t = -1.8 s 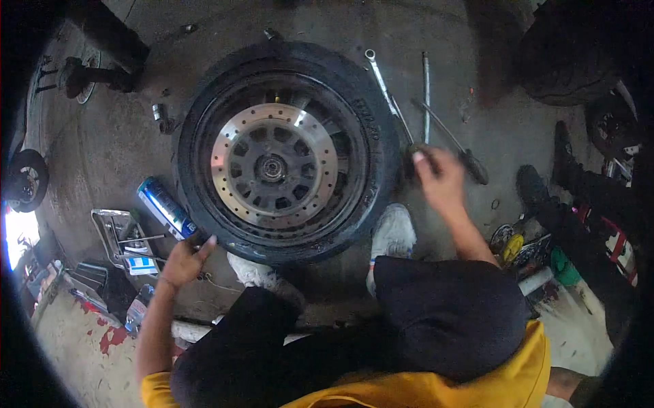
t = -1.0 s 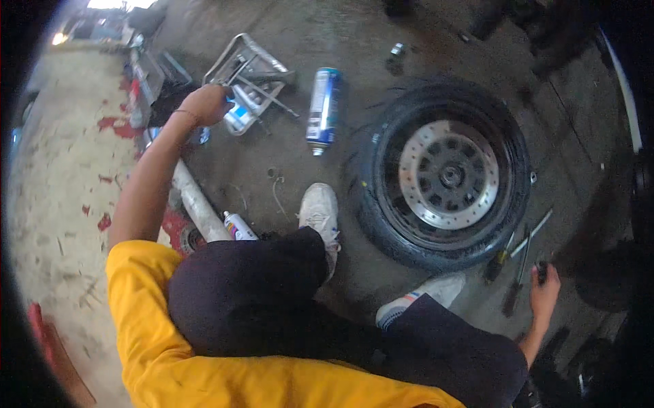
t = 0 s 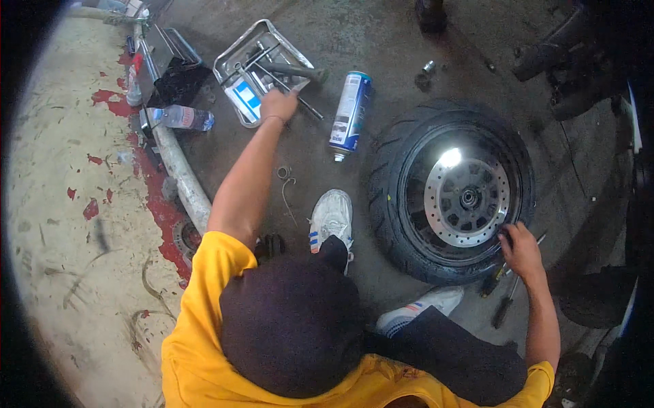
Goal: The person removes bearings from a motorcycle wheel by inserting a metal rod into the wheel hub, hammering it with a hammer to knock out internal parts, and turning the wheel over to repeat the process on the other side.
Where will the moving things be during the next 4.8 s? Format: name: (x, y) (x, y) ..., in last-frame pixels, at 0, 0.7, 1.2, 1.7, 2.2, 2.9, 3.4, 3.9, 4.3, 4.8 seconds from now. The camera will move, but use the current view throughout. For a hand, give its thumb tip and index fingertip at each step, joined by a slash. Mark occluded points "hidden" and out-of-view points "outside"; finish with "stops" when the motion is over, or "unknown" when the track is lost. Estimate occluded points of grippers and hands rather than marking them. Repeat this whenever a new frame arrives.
long dark T-handle wrench: hidden hidden hidden hidden (248, 88) (404, 184) (418, 188) (399, 188) (420, 198) (418, 196)
thin T-handle socket wrench: (286, 89) (268, 93) (269, 98) (269, 75) stops
left hand: (293, 87)/(277, 93) (255, 66)/(267, 70) (264, 54)/(268, 60) (243, 95)/(237, 95) (246, 137)/(246, 133) (360, 189)/(367, 181) (373, 183)/(386, 172) (367, 187)/(380, 177) (363, 195)/(376, 185) (372, 196)/(373, 167)
right hand: (502, 237)/(506, 227) (510, 241)/(514, 234) (513, 244)/(516, 233) (509, 243)/(511, 232) (510, 246)/(513, 234) (519, 236)/(523, 225) (518, 222)/(522, 208) (499, 216)/(502, 199) (471, 226)/(469, 207) (468, 221)/(463, 206)

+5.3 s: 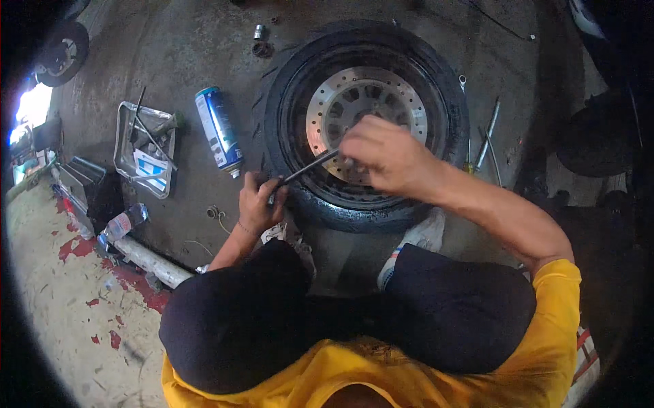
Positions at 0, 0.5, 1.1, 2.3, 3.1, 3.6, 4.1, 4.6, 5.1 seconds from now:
long dark T-handle wrench: (312, 166) (310, 168) (320, 165) hidden (327, 163) (319, 150) (304, 158) (317, 154) (320, 150)
ball-peen hammer: (163, 128) (163, 128) (163, 128) (154, 139) (186, 62) (478, 157) (487, 147) (476, 157) (635, 199)
left hand: (281, 189)/(274, 177) (268, 168)/(249, 161) (283, 170)/(266, 160) (295, 175)/(282, 159) (298, 186)/(285, 178) (281, 177)/(269, 174) (277, 172)/(253, 155) (265, 152)/(243, 137) (271, 149)/(253, 130)
right hand: (367, 159)/(344, 148) (373, 157)/(355, 145) (391, 146)/(364, 125) (165, 135)/(168, 126) (239, 124)/(245, 72) (479, 232)/(486, 211) (472, 226)/(475, 216) (467, 235)/(475, 198) (460, 263)/(477, 204)

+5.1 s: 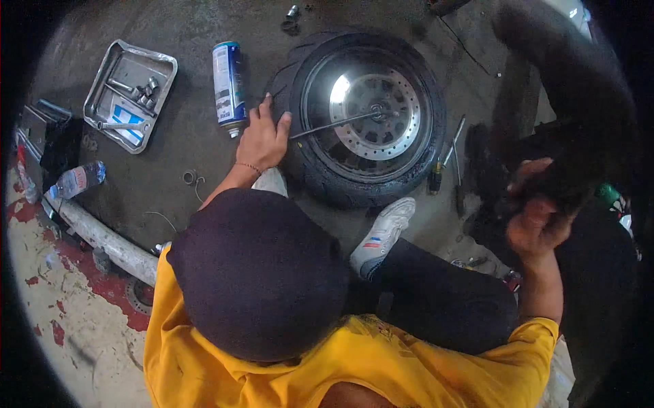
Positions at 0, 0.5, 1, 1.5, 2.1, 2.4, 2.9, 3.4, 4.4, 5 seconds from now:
long dark T-handle wrench: (333, 124) (338, 123) (333, 120) (322, 121) (340, 117) (341, 118) (340, 118) (341, 116) (324, 92) (325, 107)
ball-peen hammer: (572, 128) (610, 149) (472, 162) (466, 161) (456, 113) (455, 120) (467, 134) (452, 140) (472, 176) (459, 211)
left hand: (291, 113)/(270, 93) (295, 114)/(273, 96) (293, 130)/(276, 125) (288, 128)/(272, 119) (304, 106)/(270, 79) (305, 101)/(281, 78) (302, 98)/(280, 79) (303, 103)/(270, 85) (297, 102)/(273, 108) (286, 114)/(271, 118)
right hand: (485, 188)/(498, 143) (551, 199)/(553, 171) (472, 189)/(477, 172) (468, 189)/(471, 169) (476, 168)/(476, 127) (479, 162)/(482, 135) (470, 182)/(480, 152) (465, 177)/(467, 146) (474, 201)/(484, 181) (451, 231)/(458, 221)

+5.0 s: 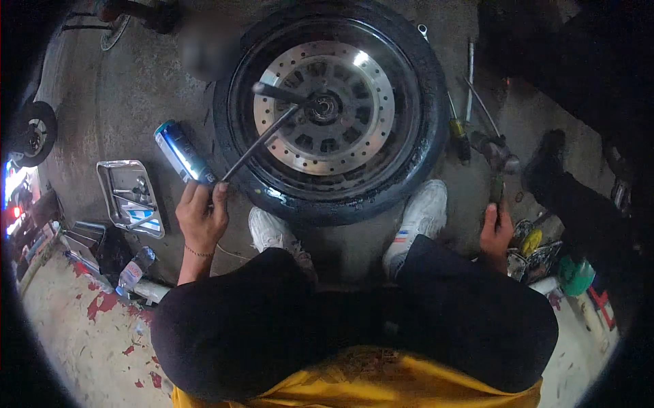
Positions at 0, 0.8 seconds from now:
long dark T-handle wrench: (261, 141) (215, 154)
left hand: (221, 180)/(213, 190) (206, 198)/(212, 213)

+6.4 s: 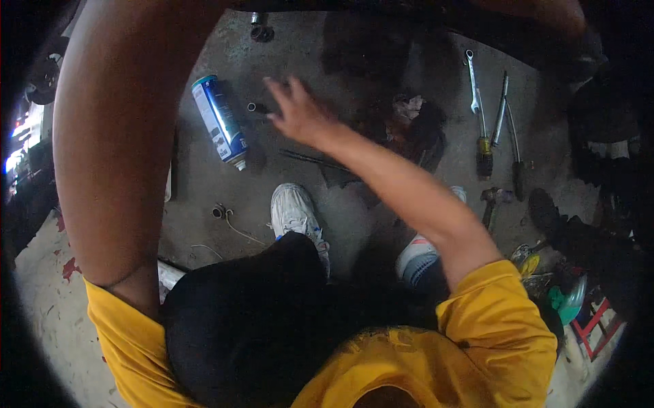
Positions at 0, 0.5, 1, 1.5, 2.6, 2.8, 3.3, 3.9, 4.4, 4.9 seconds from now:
motorcycle wheel with brake disc: hidden hidden (419, 6) (375, 52) (396, 127) (378, 117) (385, 121) (405, 125) (407, 135) (408, 115)
small metal spacer sleeve: (253, 107) (252, 67) (237, 64) stops
right hand: (276, 111)/(272, 81) (251, 70)/(257, 59) (482, 60)/(461, 41) (491, 84)/(463, 66) (535, 88)/(504, 83) (509, 57)/(479, 57) (509, 31)/(478, 51) (521, 64)/(489, 80) (520, 71)/(507, 76) (517, 59)/(499, 59)

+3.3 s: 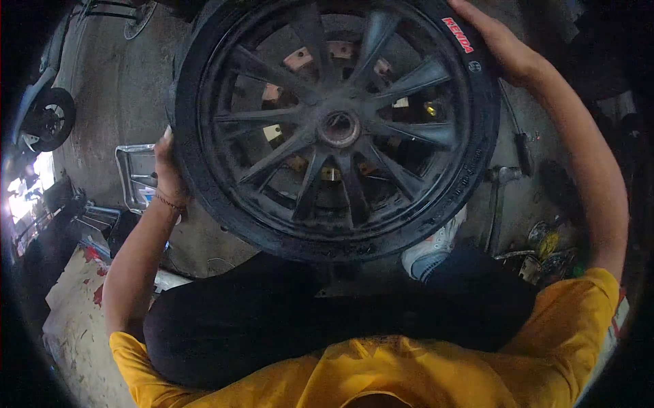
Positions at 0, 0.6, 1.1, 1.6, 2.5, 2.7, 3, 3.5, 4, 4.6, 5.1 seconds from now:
motorcycle wheel with brake disc: (335, 120) (365, 118) (367, 128) (364, 108) (349, 102) (358, 117) (368, 107) (360, 102) (391, 110) (383, 130) hidden
left hand: (161, 127)/(196, 111) (196, 79)/(229, 76) (208, 94)/(240, 97) (208, 80)/(243, 86) (200, 87)/(233, 88) (202, 80)/(240, 90) (226, 64)/(258, 73) (235, 52)/(262, 61) (228, 65)/(257, 77) (188, 89)/(230, 97) (179, 166)/(178, 167)
right hand: outside/(431, 20) (482, 22)/(458, 49) (482, 29)/(477, 40) (479, 18)/(466, 23) (469, 4)/(460, 16) outside/(438, 27) outside/(434, 14) (515, 58)/(505, 71) (536, 125)/(498, 123) (567, 122)/(546, 126) unknown

